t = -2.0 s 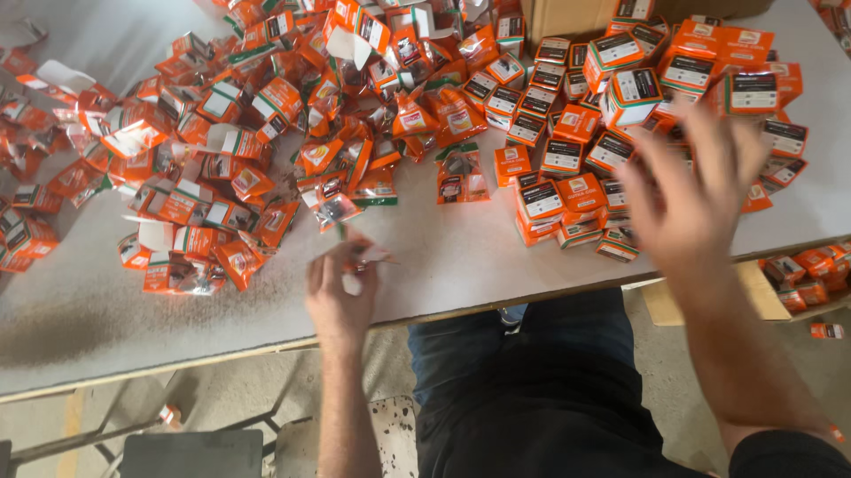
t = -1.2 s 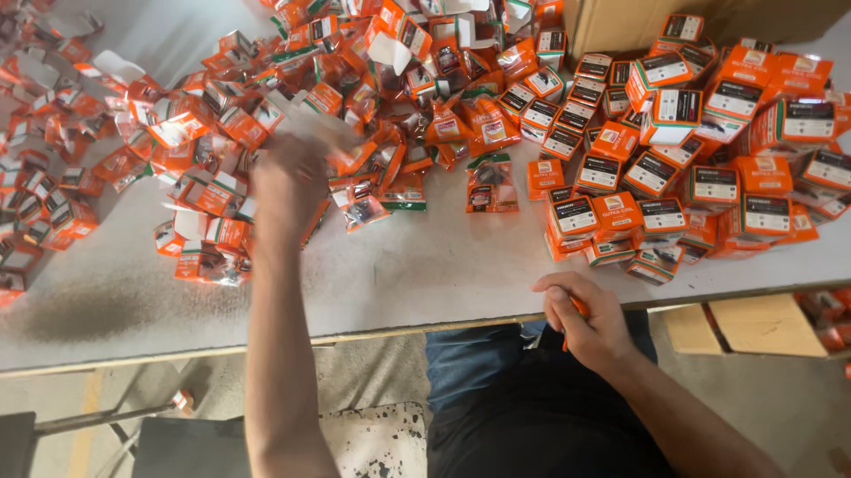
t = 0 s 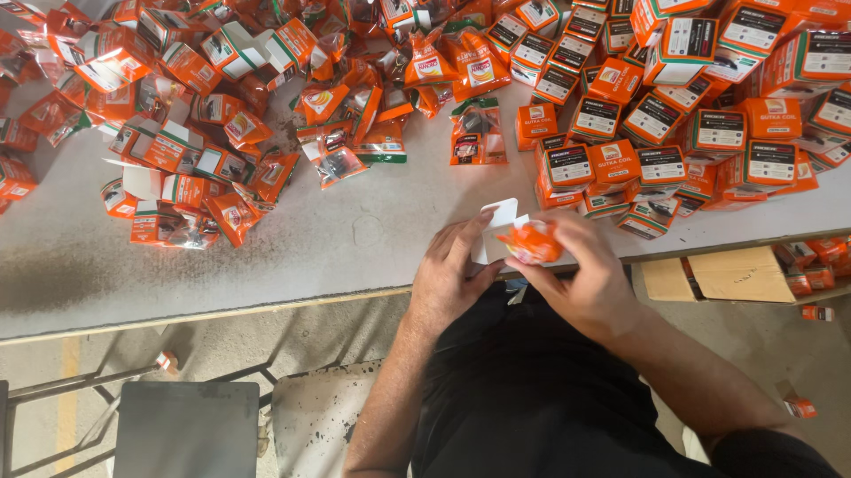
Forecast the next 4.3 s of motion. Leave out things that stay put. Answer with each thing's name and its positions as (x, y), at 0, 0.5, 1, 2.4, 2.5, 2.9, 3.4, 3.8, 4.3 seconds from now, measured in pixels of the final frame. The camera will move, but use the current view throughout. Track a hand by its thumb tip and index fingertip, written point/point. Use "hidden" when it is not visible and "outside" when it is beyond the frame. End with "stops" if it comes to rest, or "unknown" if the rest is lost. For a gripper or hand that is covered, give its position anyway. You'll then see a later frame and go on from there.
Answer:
orange plastic parts packet: (532, 242) (503, 241) (501, 245) hidden hidden hidden hidden hidden hidden
small orange carton: (496, 234) (497, 235) (502, 235) (498, 244) (497, 244) (498, 241) (501, 240) (707, 120) (712, 93)
orange plastic parts packet: (427, 65) (427, 65) (427, 65) (427, 65) (427, 65) (427, 65) (427, 65) (426, 63) (548, 214)
left hand: (501, 266)/(487, 212) (500, 266)/(491, 228) (506, 268)/(496, 231) (497, 265)/(476, 244) (498, 265)/(480, 241) (499, 263)/(486, 243) (492, 269)/(492, 259) (425, 75)/(410, 43) (513, 199)/(518, 187)
right hand: (513, 260)/(543, 223) (518, 260)/(505, 231) (516, 252)/(511, 232) (505, 256)/(497, 240) (507, 255)/(497, 243) (514, 255)/(502, 243) (510, 270)/(500, 251) (683, 145)/(718, 116) (537, 215)/(575, 148)

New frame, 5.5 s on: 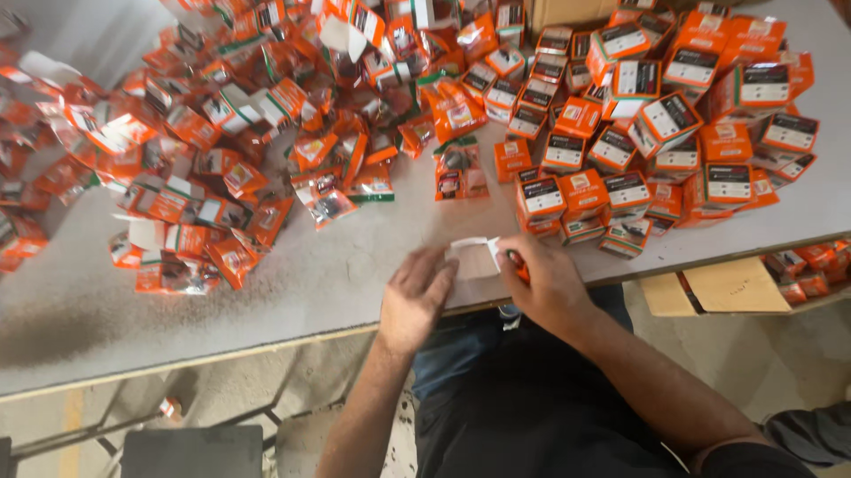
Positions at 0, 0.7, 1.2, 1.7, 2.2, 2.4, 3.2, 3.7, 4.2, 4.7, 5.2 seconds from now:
orange plastic parts packet: (520, 268) (476, 269) (487, 266) (494, 260) (501, 255) hidden hidden hidden hidden hidden hidden
small orange carton: (473, 259) (485, 252) (487, 252) (492, 246) (504, 249) (498, 254) (496, 265) (506, 273) (621, 136) stops
orange plastic parts packet: (323, 197) (323, 197) (323, 197) (323, 197) (323, 197) (323, 197) (323, 197) (323, 197) (372, 230) (493, 266) (500, 282)
small orange carton: hidden hidden hidden hidden hidden hidden (284, 102) (284, 102) (284, 102) (284, 101) (457, 271)
left hand: (445, 281)/(455, 253) (489, 282)/(472, 240) (494, 284)/(482, 239) (491, 283)/(480, 248) (485, 290)/(493, 258) (485, 287)/(490, 263) (488, 288)/(468, 270) (465, 286)/(462, 265) (388, 229)/(378, 211) (275, 96)/(281, 105) (432, 300)/(444, 282)
right hand: (499, 261)/(501, 245) (487, 276)/(482, 264) (494, 261)/(496, 248) (492, 282)/(490, 245) (536, 276)/(541, 239) (515, 285)/(510, 254) (501, 277)/(499, 257) (520, 289)/(514, 275) (528, 265)/(530, 225) (487, 259)/(477, 261) (484, 276)/(485, 253)

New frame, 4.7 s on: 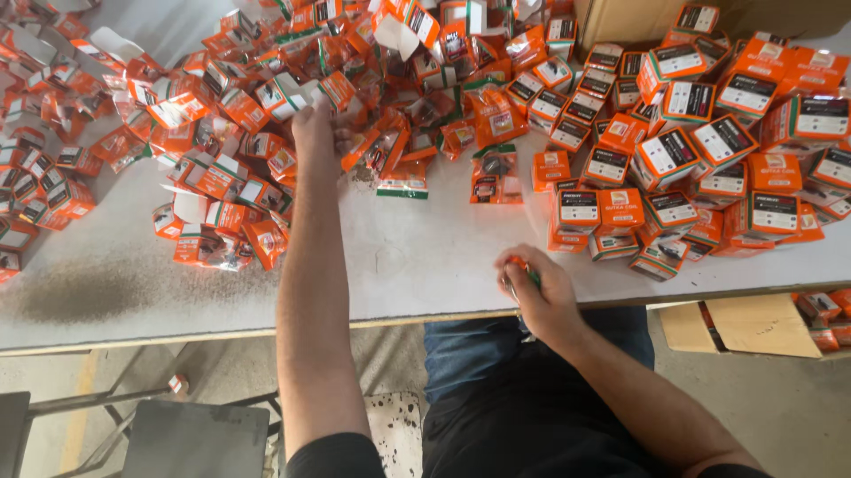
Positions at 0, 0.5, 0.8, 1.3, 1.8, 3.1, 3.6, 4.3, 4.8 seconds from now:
orange plastic parts packet: (520, 275) (527, 290) (528, 287) (552, 287) (520, 283) (517, 273) hidden hidden hidden
small orange carton: (330, 96) (486, 275) (497, 271) (504, 264) (506, 267) (509, 266) (512, 280) (521, 287) (637, 179)
left hand: (320, 90)/(325, 100) (453, 303)/(467, 286) (475, 304)/(477, 268) (503, 294)/(493, 251) (503, 299)/(505, 258) (508, 295)/(507, 273) (504, 299)/(487, 282) (469, 257)/(472, 251) (425, 28)/(418, 33)
right hand: (512, 268)/(501, 269) (509, 284)/(512, 261) (516, 280)/(517, 259) (536, 307)/(553, 272) (519, 295)/(514, 274) (518, 295)/(526, 253) (520, 301)/(514, 274) (530, 299)/(526, 289) (619, 254)/(627, 239)

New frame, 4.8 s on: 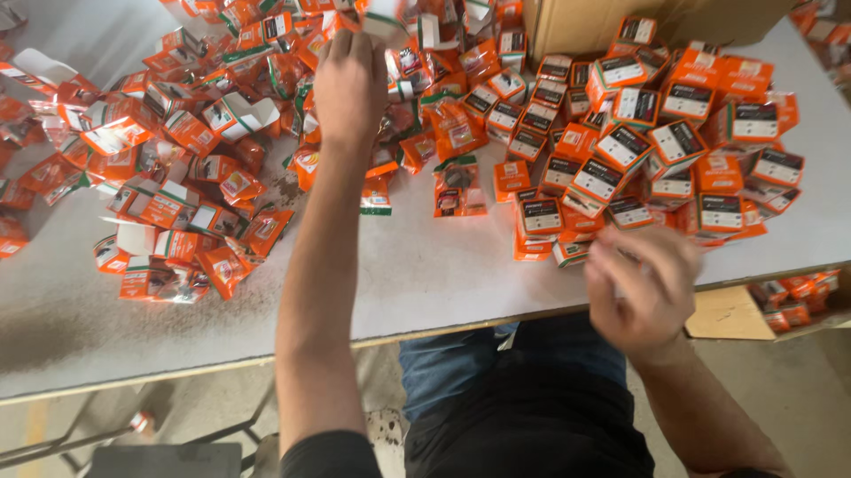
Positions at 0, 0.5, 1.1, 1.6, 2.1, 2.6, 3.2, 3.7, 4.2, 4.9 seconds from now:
orange plastic parts packet: (459, 187) (453, 182) (448, 251) (492, 279) (492, 285) (492, 293) (468, 293) hidden hidden hidden
small orange carton: (379, 20) (390, 285) (418, 284) (460, 277) (464, 293) (463, 274) (465, 276) (463, 269) (460, 273) (475, 291)
left hand: (378, 41)/(372, 47) (396, 285)/(399, 255) (385, 292)/(405, 266) (449, 269)/(432, 244) (478, 321)/(456, 289) (474, 306)/(454, 253) (482, 306)/(465, 268) (469, 308)/(462, 279) (470, 306)/(464, 284) (472, 306)/(444, 290)
right hand: (581, 258)/(588, 244) (413, 254)/(418, 198) (446, 252)/(446, 239) (471, 273)/(478, 251) (473, 272)/(475, 258) (514, 307)/(509, 299) (476, 286)/(475, 266) (482, 299)/(470, 267) (486, 303)/(470, 268) (483, 305)/(475, 280)

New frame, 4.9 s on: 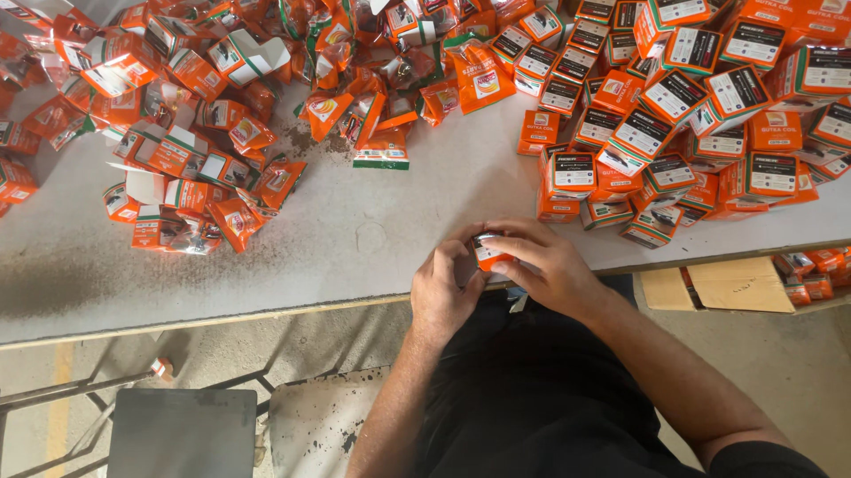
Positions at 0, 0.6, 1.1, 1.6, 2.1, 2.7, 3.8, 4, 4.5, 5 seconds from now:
small orange carton: (492, 254) (515, 255) (715, 131) (702, 138) (718, 137) stops
small orange carton: hidden hidden outside (415, 57) (376, 243) (370, 245) (494, 257) (500, 239) (490, 237) (498, 228)
orange plastic parts packet: (382, 150) (382, 150) (382, 150) (382, 150) (363, 147) (412, 205) (540, 258) (528, 260) (526, 232) (502, 229)
left hand: (487, 269)/(460, 252) (442, 240)/(458, 211) outside (434, 53)/(426, 35) (402, 257)/(377, 245) (394, 257)/(372, 236) (470, 281)/(473, 259) (497, 266)/(484, 236) (499, 267)/(484, 220) (505, 267)/(493, 230)
right hand: (499, 268)/(492, 242) (505, 276)/(503, 260) (696, 165)/(712, 140) (670, 184)/(698, 144) (365, 177)/(349, 133) (408, 230)/(418, 196) (519, 253)/(526, 239) (505, 263)/(530, 238) (530, 273)/(510, 248) (511, 246)/(508, 235)

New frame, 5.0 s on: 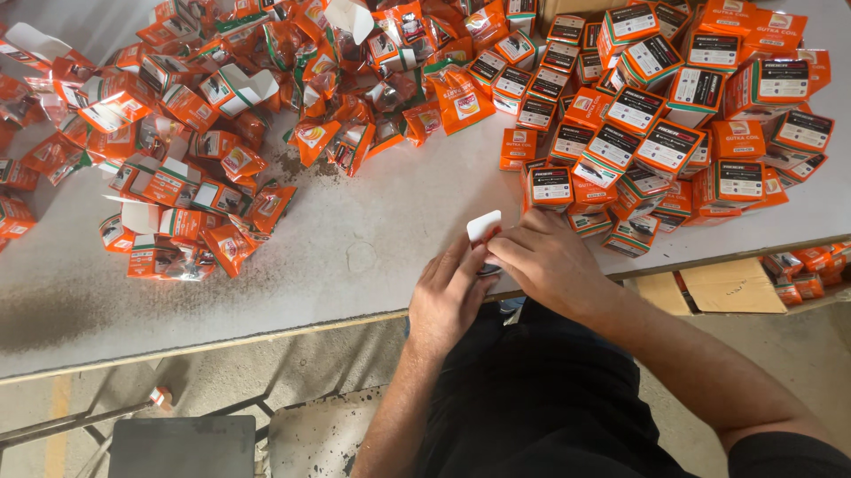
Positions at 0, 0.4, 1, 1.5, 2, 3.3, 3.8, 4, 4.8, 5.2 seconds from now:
small orange carton: (485, 242) (485, 245) (495, 244) (491, 244) (493, 259) (778, 68) stops
orange plastic parts packet: (422, 122) (422, 122) (422, 122) (422, 122) (422, 122) (417, 118) (485, 303) (477, 266) (492, 266) (510, 261)
left hand: (495, 280)/(481, 244) (484, 279)/(458, 242) (483, 277)/(489, 254) (484, 279)/(489, 257) (487, 280)/(463, 265) (427, 126)/(416, 107) (470, 288)/(477, 270) (339, 153)/(346, 149) (463, 285)/(451, 256) (437, 276)/(445, 254)
right hand: (499, 259)/(496, 248) (491, 274)/(494, 242) (510, 271)/(521, 228) (502, 266)/(493, 244) (498, 268)/(498, 250) (750, 169)/(757, 157) (467, 292)/(462, 258) (477, 263)/(476, 256) (469, 267)/(478, 253) (489, 254)/(485, 231)

